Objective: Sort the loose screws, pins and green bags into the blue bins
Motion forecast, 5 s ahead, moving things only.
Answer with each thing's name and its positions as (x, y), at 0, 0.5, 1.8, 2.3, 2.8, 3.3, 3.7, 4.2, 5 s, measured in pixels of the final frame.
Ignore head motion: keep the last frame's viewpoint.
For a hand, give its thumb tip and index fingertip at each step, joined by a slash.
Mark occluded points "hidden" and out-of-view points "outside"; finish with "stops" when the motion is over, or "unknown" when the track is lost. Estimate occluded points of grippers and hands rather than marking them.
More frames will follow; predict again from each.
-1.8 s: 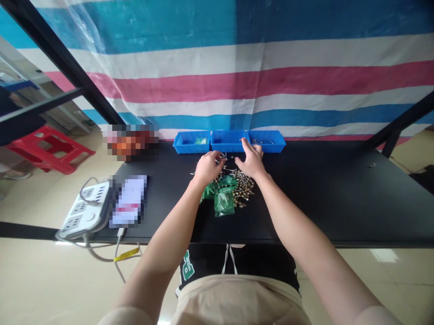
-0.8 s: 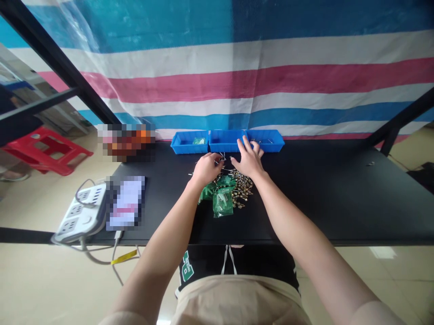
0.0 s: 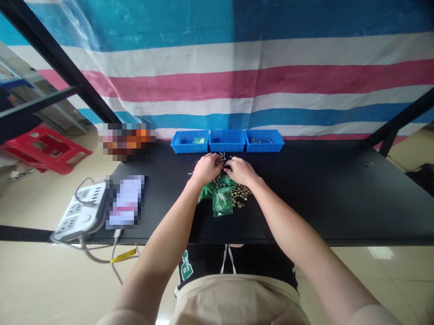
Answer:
silver metal pin: hidden hidden (226, 158) (223, 157) (224, 159) (237, 144) (259, 140) hidden hidden
left hand: (221, 163)/(222, 160) (222, 163)/(222, 161) (223, 156)/(224, 156) (220, 157)/(219, 159) (223, 159)/(225, 155) (223, 156)/(222, 146) (222, 159)/(222, 150) (221, 162)/(222, 158) (219, 166)/(223, 164)
right hand: (225, 169)/(224, 167) (227, 167)/(225, 169) (227, 157)/(226, 156) (227, 156)/(227, 159) (227, 161)/(226, 163) (240, 150)/(241, 153) (258, 142)/(257, 145) (233, 156)/(233, 153) (226, 168)/(224, 166)

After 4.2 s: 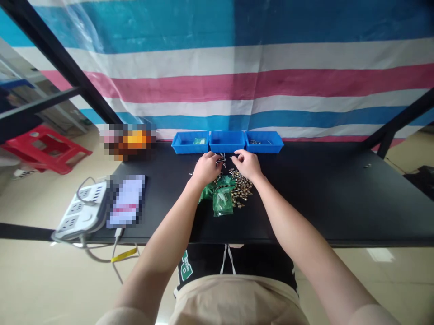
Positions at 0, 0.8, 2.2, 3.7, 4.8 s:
right hand: (233, 157)/(233, 154) (226, 168)/(224, 167) (228, 161)/(225, 161) stops

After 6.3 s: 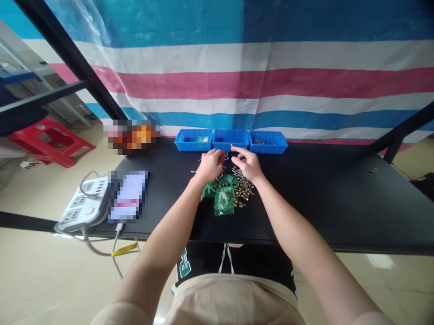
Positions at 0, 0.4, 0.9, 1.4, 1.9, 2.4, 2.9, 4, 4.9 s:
left hand: (222, 157)/(226, 155) (221, 157)/(226, 156) (221, 158)/(225, 156) (222, 158)/(225, 156) (223, 160)/(225, 157) (223, 159)/(225, 157) (220, 163)/(224, 161) (219, 165)/(225, 164) (224, 157)/(225, 155)
right hand: (232, 158)/(229, 149) (232, 158)/(229, 148) (235, 156)/(234, 141) (239, 154)/(241, 137) (236, 157)/(240, 141) (232, 159)/(232, 150) (224, 168)/(223, 165) (227, 169)/(225, 170) (230, 158)/(231, 163)

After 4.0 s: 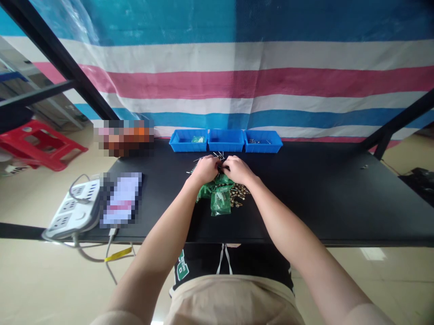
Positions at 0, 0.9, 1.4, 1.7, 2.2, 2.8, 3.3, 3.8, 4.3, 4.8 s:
silver metal pin: hidden (223, 158) (222, 157) (222, 158) (236, 142) (259, 139) hidden hidden hidden hidden
left hand: (215, 165)/(221, 165) (220, 157)/(221, 155) (220, 154)/(220, 150) (220, 152)/(220, 153) (211, 153)/(215, 149) (213, 156)/(215, 153) (213, 160)/(215, 157) (214, 164)/(213, 162) (212, 165)/(214, 165) (217, 155)/(217, 158)
right hand: (223, 169)/(221, 170) (226, 159)/(227, 163) (226, 158)/(226, 163) (224, 158)/(225, 162) (237, 146)/(238, 151) (257, 141)/(255, 145) (238, 155)/(239, 155) (229, 161)/(231, 164) (226, 162)/(228, 167) (224, 161)/(225, 163)

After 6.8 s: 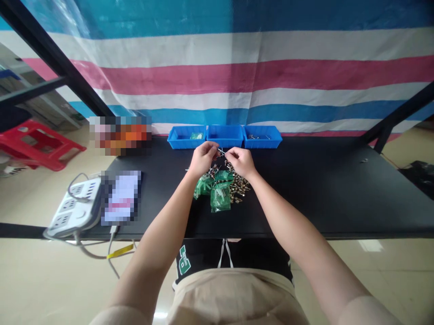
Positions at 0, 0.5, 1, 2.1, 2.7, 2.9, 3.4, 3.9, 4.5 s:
silver metal pin: (222, 152) (227, 145) (251, 135) hidden hidden hidden hidden hidden hidden
left hand: (218, 146)/(218, 147) (215, 148)/(216, 143) (216, 152)/(217, 148) (216, 161)/(212, 158) (212, 162)/(216, 161) (216, 159)/(220, 159) (221, 154)/(221, 152) (218, 152)/(222, 151) (219, 154)/(222, 155)
right hand: (226, 154)/(227, 160) (233, 148)/(233, 153) (252, 139)/(250, 143) (225, 162)/(225, 158) (224, 162)/(224, 161) (224, 160)/(222, 160) (223, 157)/(220, 157) (226, 152)/(226, 157) (225, 153)/(225, 159)

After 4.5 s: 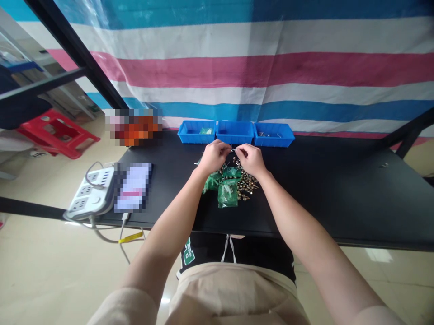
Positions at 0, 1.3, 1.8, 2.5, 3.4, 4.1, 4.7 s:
silver metal pin: (233, 149) (248, 133) (266, 131) hidden hidden hidden hidden
left hand: (229, 149)/(232, 150) (229, 144)/(226, 142) (228, 146)/(226, 143) (222, 151)/(223, 150) (223, 155)/(224, 153) (238, 152)/(239, 149) (234, 150)/(233, 151)
right hand: (235, 149)/(234, 154) (249, 139)/(248, 145) (266, 133)/(262, 138) (253, 139)/(251, 140) (233, 159)/(231, 160) (239, 142)/(238, 155) (236, 143)/(235, 153)

